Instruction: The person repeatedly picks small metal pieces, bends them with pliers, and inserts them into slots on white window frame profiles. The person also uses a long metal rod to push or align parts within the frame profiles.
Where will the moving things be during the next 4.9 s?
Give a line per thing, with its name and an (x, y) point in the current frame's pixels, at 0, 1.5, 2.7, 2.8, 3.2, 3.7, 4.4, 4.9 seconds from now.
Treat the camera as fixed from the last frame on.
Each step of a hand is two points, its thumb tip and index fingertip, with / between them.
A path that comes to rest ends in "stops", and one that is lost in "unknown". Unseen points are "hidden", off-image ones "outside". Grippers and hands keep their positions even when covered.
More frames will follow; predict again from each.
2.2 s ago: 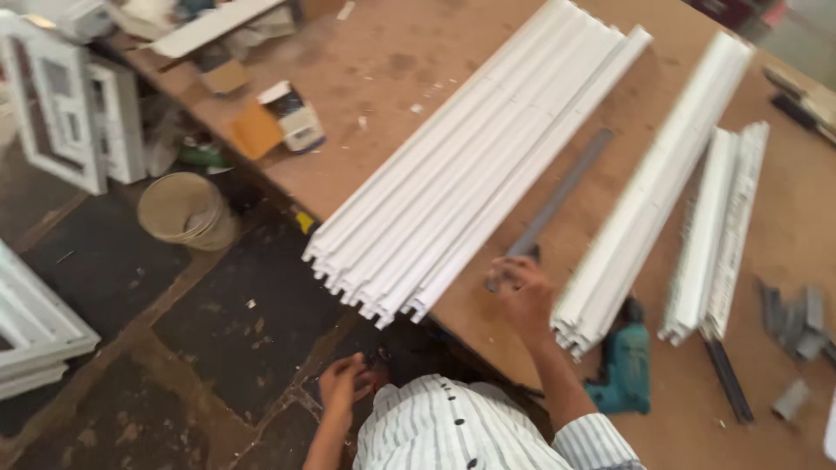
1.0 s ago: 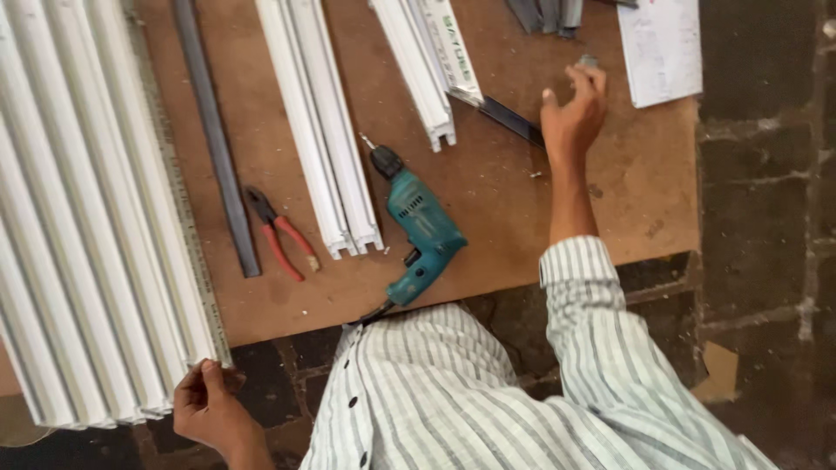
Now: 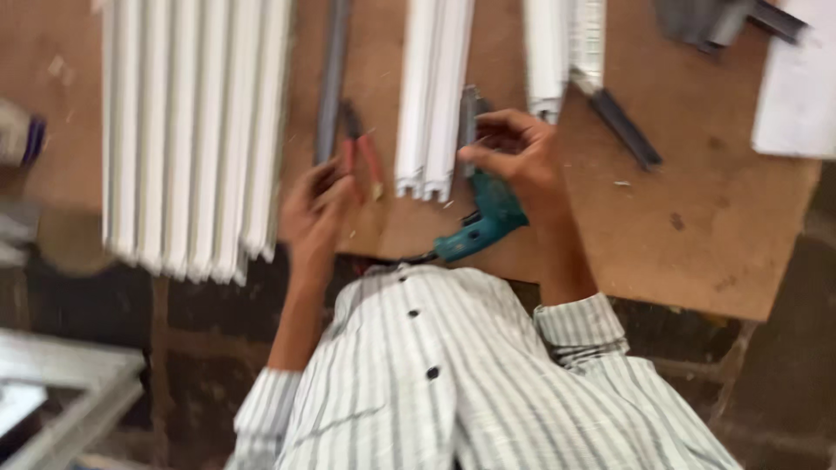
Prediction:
red-handled pliers: (359, 144) (428, 126) (380, 197) (374, 199) (317, 217) (323, 230) (293, 235) (301, 247)
short grey metal channel piece: (469, 128) (291, 228) (221, 211) (213, 201) (235, 199) (257, 212) (222, 211) (237, 201)
left hand: (345, 183)/(334, 162) (239, 274)/(235, 267) outside outside outside outside outside outside
right hand: (466, 153)/(475, 123) (385, 150)/(394, 152) (178, 363)/(191, 332) (149, 372)/(145, 348) (71, 390)/(38, 392) (54, 411)/(36, 396) outside outside/(0, 450)

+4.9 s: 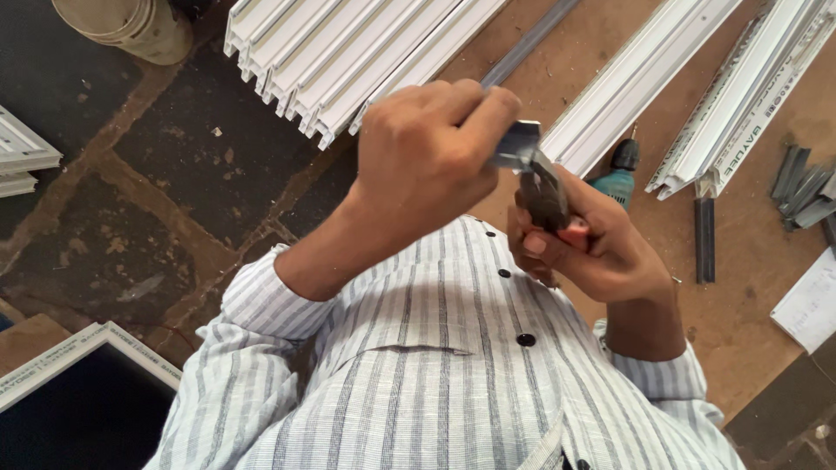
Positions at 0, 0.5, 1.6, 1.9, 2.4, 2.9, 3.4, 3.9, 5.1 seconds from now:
red-handled pliers: (551, 209) (520, 190) (491, 135) (486, 127) (492, 123) (552, 154) (641, 133) (573, 198) (583, 183)
short grey metal channel piece: (515, 144) (488, 124) (426, 70) (437, 54) (458, 35) (538, 63) (647, 43) (582, 128) (592, 112)
left hand: (500, 124)/(502, 110) (484, 139)/(469, 103) (429, 63)/(417, 48) (438, 42)/(417, 28) (456, 14)/(429, 7) (543, 44)/(514, 38) (659, 20)/(639, 6) (569, 130)/(568, 110) (586, 117)/(591, 96)
right hand: (522, 239)/(522, 225) (479, 220)/(490, 232) (502, 135)/(503, 124) (501, 144)/(500, 131) (511, 141)/(507, 131) (555, 167)/(559, 154) (637, 165)/(651, 155) (574, 221)/(580, 215) (581, 208)/(590, 198)

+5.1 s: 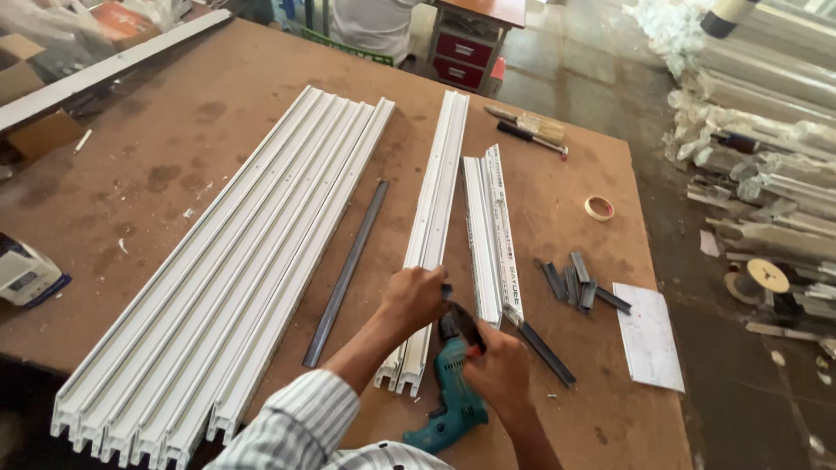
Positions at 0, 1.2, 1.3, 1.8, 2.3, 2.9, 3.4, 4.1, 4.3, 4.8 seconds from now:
red-handled pliers: (468, 330) (535, 316) (533, 322) (551, 383) (608, 397) (503, 359) (488, 371) stops
short grey metal channel piece: (445, 290) (522, 253) (519, 255) hidden hidden (201, 299) (166, 311) outside outside outside
left hand: (444, 294)/(439, 282) (504, 242)/(500, 242) (501, 244)/(500, 243) (474, 237)/(467, 239) (241, 204)/(242, 207) (230, 311)/(248, 305) (215, 312)/(234, 302) outside outside outside
right hand: (477, 346)/(478, 336) (533, 336)/(538, 324) (533, 337)/(536, 327) (540, 383)/(543, 374) (591, 375)/(602, 367) (490, 357)/(495, 346) (483, 376)/(503, 361) outside outside outside

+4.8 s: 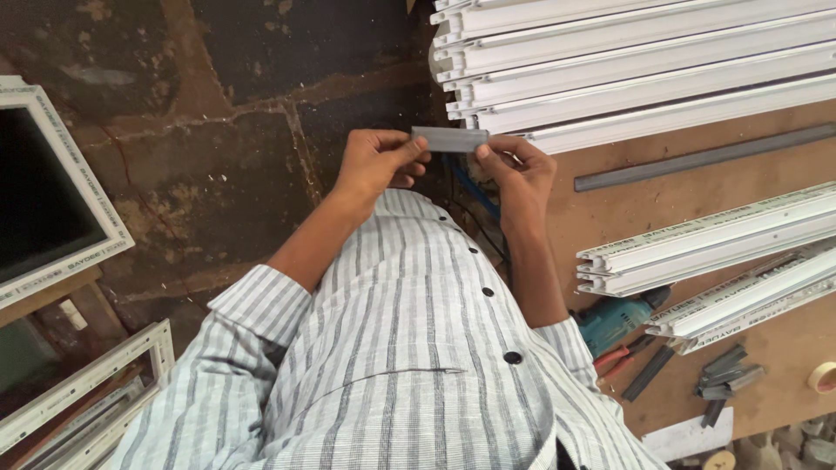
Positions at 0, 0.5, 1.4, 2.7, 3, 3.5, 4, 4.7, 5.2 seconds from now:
short grey metal channel piece: (449, 140) (408, 92) (423, 81) (449, 58) (459, 55) hidden hidden hidden hidden
left hand: (423, 144)/(424, 151) (389, 105)/(396, 112) (405, 92)/(409, 95) (451, 61)/(432, 61) (453, 60)/(441, 60) (464, 70)/(455, 51) (473, 63)/(469, 61) (362, 51)/(365, 48) (345, 23)/(352, 18)
right hand: (482, 154)/(485, 146) (529, 112)/(537, 104) (536, 90)/(539, 83) (529, 56)/(530, 46) (531, 43)/(528, 40) (520, 59)/(519, 53) (535, 54)/(533, 47) (640, 134)/(667, 120) (643, 321)/(660, 325)

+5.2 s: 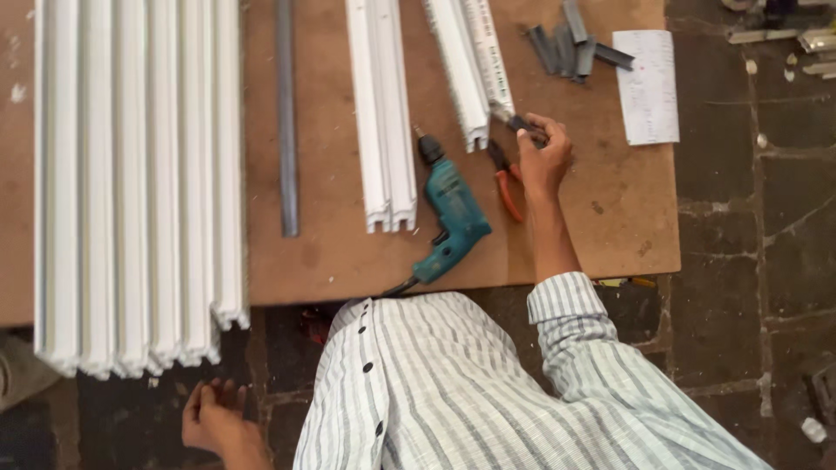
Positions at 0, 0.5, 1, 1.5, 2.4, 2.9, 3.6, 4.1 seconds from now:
red-handled pliers: (506, 179) (506, 179) (506, 179) (506, 179) (506, 179) (492, 161) (516, 161) (387, 183)
short dark grey metal channel piece: (542, 50) (542, 50) (534, 53) (412, 160) (338, 169) (323, 156) (287, 195) (263, 232)
left hand: (207, 389)/(205, 382) (242, 363)/(240, 357) (232, 349)/(227, 344) (366, 188)/(348, 153) (354, 160)/(361, 148) (353, 158)/(349, 137) (318, 185)/(306, 160) (303, 180)/(279, 207)
right hand: (522, 132)/(529, 116) (529, 66)/(553, 42) (526, 69)/(540, 58) (427, 178)/(403, 163) (499, 162)/(528, 136) (489, 181)/(517, 162) (521, 180)/(519, 155) (449, 180)/(407, 165)

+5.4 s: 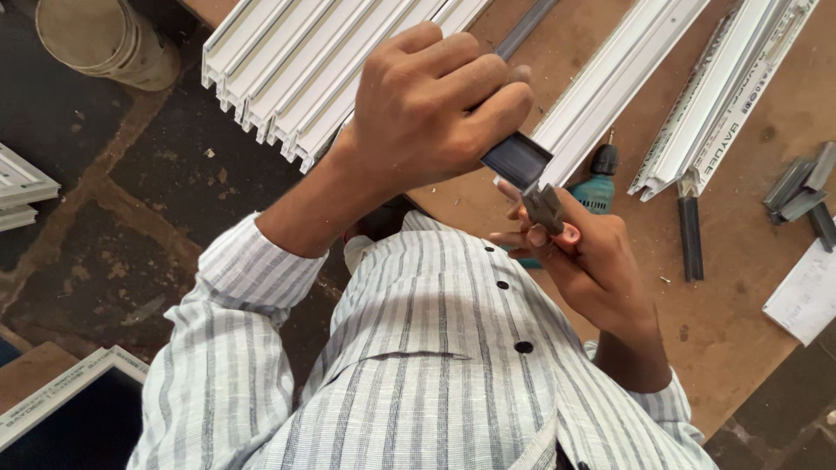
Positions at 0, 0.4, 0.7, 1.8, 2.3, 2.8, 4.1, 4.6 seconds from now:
red-handled pliers: (551, 218) (544, 206) (539, 204) (536, 223) (574, 241) (570, 232) hidden (788, 205)
short dark grey metal channel piece: (515, 158) (506, 154) (505, 150) (526, 160) (560, 181) (546, 149) hidden outside
left hand: (514, 81)/(493, 101) (498, 73)/(480, 92) (502, 72)/(484, 88) (538, 143)/(520, 131) (567, 172)/(553, 155) (566, 149)/(536, 131) unknown
right hand: (527, 228)/(511, 194) (527, 224)/(510, 190) (529, 225)/(515, 210) (470, 261)/(512, 248) (504, 259)/(537, 254) (531, 306)/(565, 271) unknown

